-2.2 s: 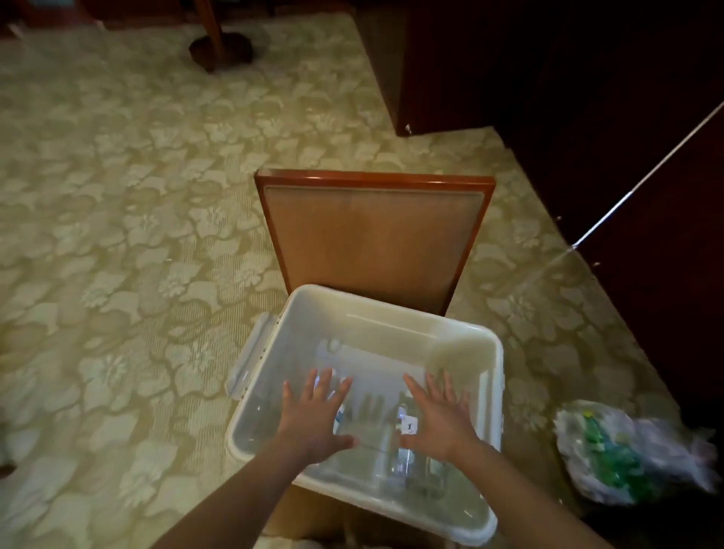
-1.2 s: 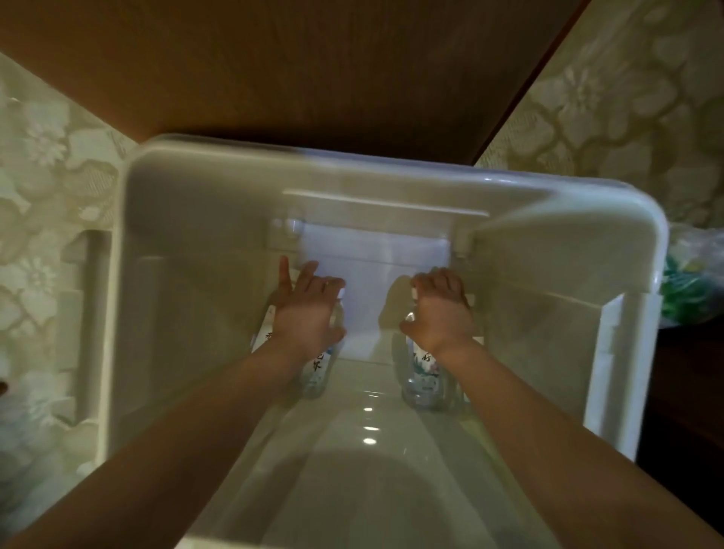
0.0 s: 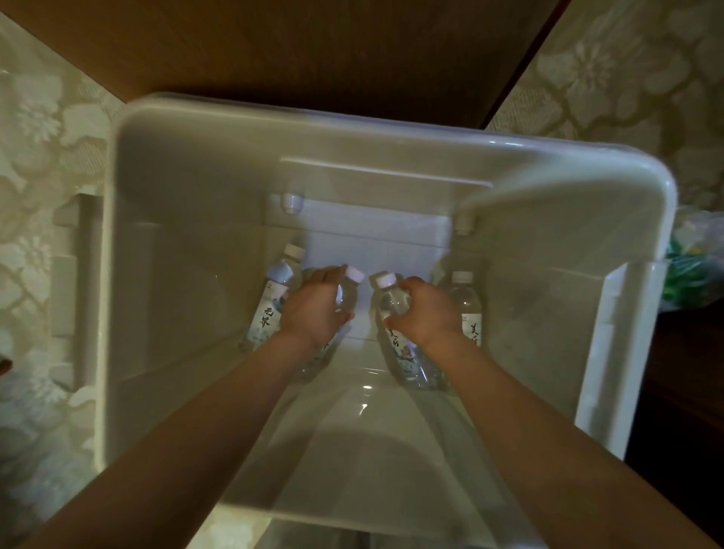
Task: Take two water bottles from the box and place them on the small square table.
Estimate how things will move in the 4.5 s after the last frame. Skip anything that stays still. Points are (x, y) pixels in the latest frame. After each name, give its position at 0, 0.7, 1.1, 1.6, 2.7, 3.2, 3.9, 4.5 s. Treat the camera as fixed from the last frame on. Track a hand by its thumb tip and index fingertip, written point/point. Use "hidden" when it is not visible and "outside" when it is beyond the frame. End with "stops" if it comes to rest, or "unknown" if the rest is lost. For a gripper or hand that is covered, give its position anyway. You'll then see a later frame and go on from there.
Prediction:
clear water bottle with white cap: (334, 319) (334, 323) (321, 356) outside hidden outside outside outside
clear water bottle with white cap: (405, 333) (392, 331) (381, 339) (223, 514) hidden outside outside outside
left hand: (351, 309)/(344, 267) (350, 311)/(334, 285) (324, 327)/(307, 291) outside/(47, 481) unknown
right hand: (386, 318)/(398, 286) (376, 326)/(388, 295) (370, 339)/(383, 294) (205, 510)/(223, 354) unknown

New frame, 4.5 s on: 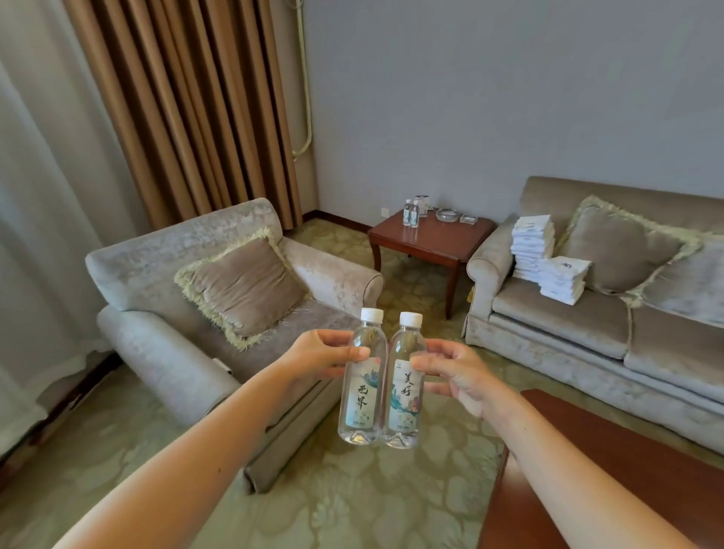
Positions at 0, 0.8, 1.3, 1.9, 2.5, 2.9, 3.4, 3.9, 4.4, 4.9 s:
clear water bottle with white cap: (364, 378) (400, 186) (410, 160) (425, 147) (443, 149) (443, 178) (441, 194) (441, 192) (439, 188) (429, 186)
clear water bottle with white cap: (405, 381) (416, 212) (423, 182) (435, 165) (450, 165) (449, 194) (447, 206) (446, 204) (445, 203) (434, 199)
left hand: (369, 354)/(367, 342) (399, 211)/(398, 210) (412, 181)/(412, 184) (427, 171)/(427, 170) (440, 177)/(442, 175) (439, 204)/(441, 200) (437, 219)/(439, 215) (438, 217)/(441, 214) (439, 210)/(442, 209) (428, 206)/(430, 204)
right hand: (410, 369)/(411, 349) (419, 219)/(419, 215) (427, 189)/(429, 186) (439, 175)/(441, 173) (452, 179)/(454, 176) (450, 208)/(454, 204) (447, 221)/(452, 215) (445, 218)/(449, 214) (446, 215)/(447, 212) (434, 211)/(434, 208)

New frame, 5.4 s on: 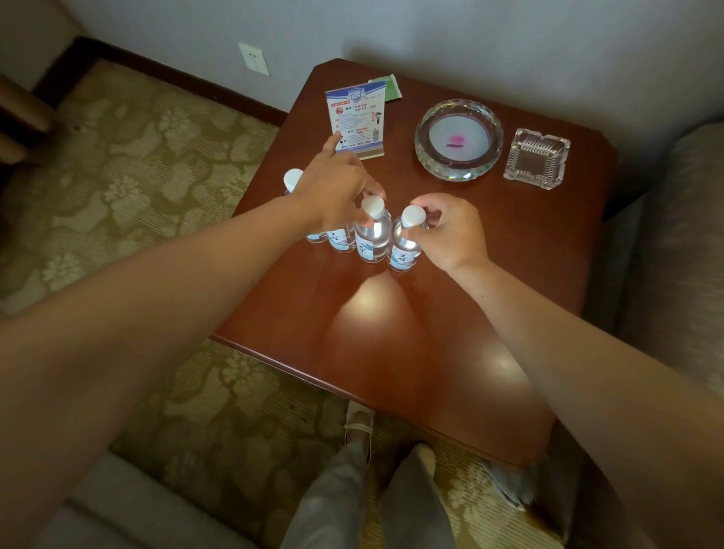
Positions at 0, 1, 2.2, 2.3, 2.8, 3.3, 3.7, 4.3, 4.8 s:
clear water bottle with white cap: (372, 231) (409, 255) (409, 255) (409, 255) hidden hidden hidden hidden hidden
clear water bottle with white cap: (407, 239) (437, 249) (437, 249) (437, 249) hidden hidden hidden hidden hidden
left hand: (371, 213)/(382, 190) (394, 272)/(393, 196) outside outside unknown
right hand: (411, 234)/(407, 218) (434, 288)/(466, 213) outside outside unknown

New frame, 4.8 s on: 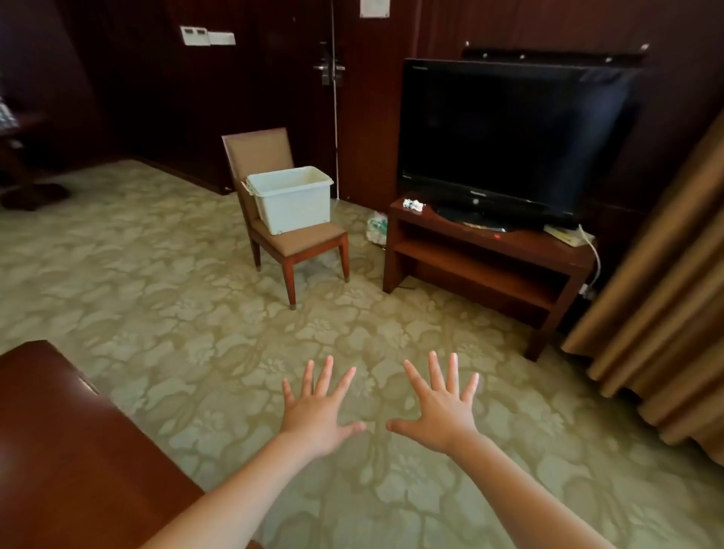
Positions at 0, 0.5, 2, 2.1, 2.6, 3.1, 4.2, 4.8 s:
clear water bottle with white cap: hidden hidden hidden hidden (272, 209) (272, 209) (283, 217) (273, 182)
clear water bottle with white cap: hidden hidden hidden hidden (312, 202) (312, 202) (300, 211) (288, 180)
left hand: (367, 420)/(353, 363) (355, 295)/(339, 266) (305, 167)/(292, 158) (300, 166)/(288, 158) (286, 180)/(278, 177) (285, 209)/(276, 207) (286, 215)/(280, 214) (275, 173)/(265, 180)
right hand: (385, 420)/(407, 356) (367, 294)/(373, 257) (312, 167)/(310, 155) (307, 167)/(307, 155) (296, 178)/(296, 173) (304, 206)/(303, 204) (303, 211)/(296, 209) (282, 178)/(280, 180)

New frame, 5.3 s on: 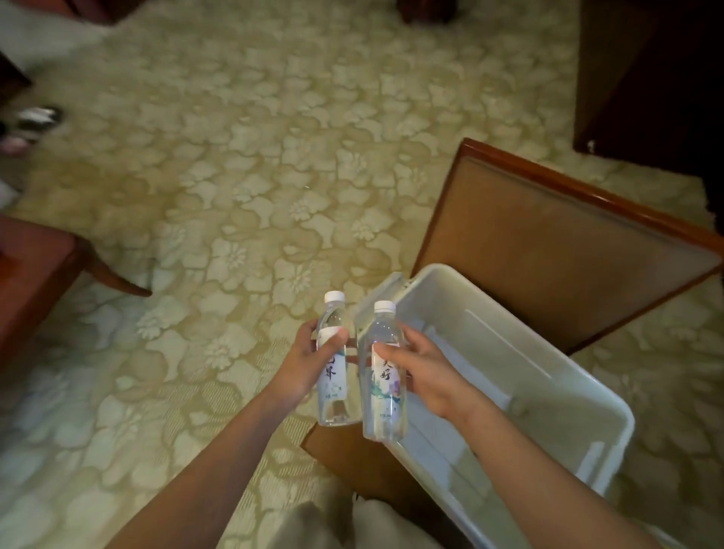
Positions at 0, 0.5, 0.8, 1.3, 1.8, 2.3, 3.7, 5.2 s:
clear water bottle with white cap: (334, 360) (147, 505) outside outside hidden hidden hidden hidden
clear water bottle with white cap: (385, 372) (181, 516) outside outside hidden hidden hidden hidden
left hand: (345, 333)/(330, 322) (127, 504)/(114, 454) outside unknown
right hand: (373, 350)/(373, 327) (160, 477)/(162, 450) outside outside unknown

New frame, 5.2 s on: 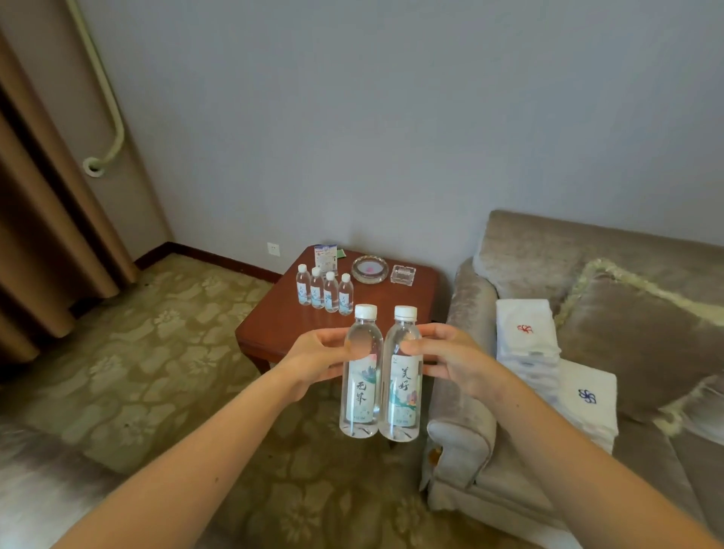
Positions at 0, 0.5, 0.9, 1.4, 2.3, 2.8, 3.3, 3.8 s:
clear water bottle with white cap: (362, 374) (384, 272) (390, 256) (388, 285) (380, 292) (377, 292) (360, 290) (359, 290)
clear water bottle with white cap: (402, 376) (408, 279) (409, 263) (403, 287) (396, 297) (391, 298) (374, 294) (373, 294)
left hand: (368, 349)/(364, 333) (390, 262)/(387, 251) (390, 256)/(391, 243) (388, 289)/(385, 276) (382, 295)/(385, 283) (379, 287)/(384, 283) (361, 285)/(365, 280) (359, 285)/(363, 280)
right hand: (399, 348)/(403, 333) (408, 266)/(414, 258) (409, 257)/(415, 251) (402, 287)/(407, 278) (393, 298)/(399, 288) (392, 295)/(393, 289) (374, 292)/(375, 286) (372, 292)/(375, 286)

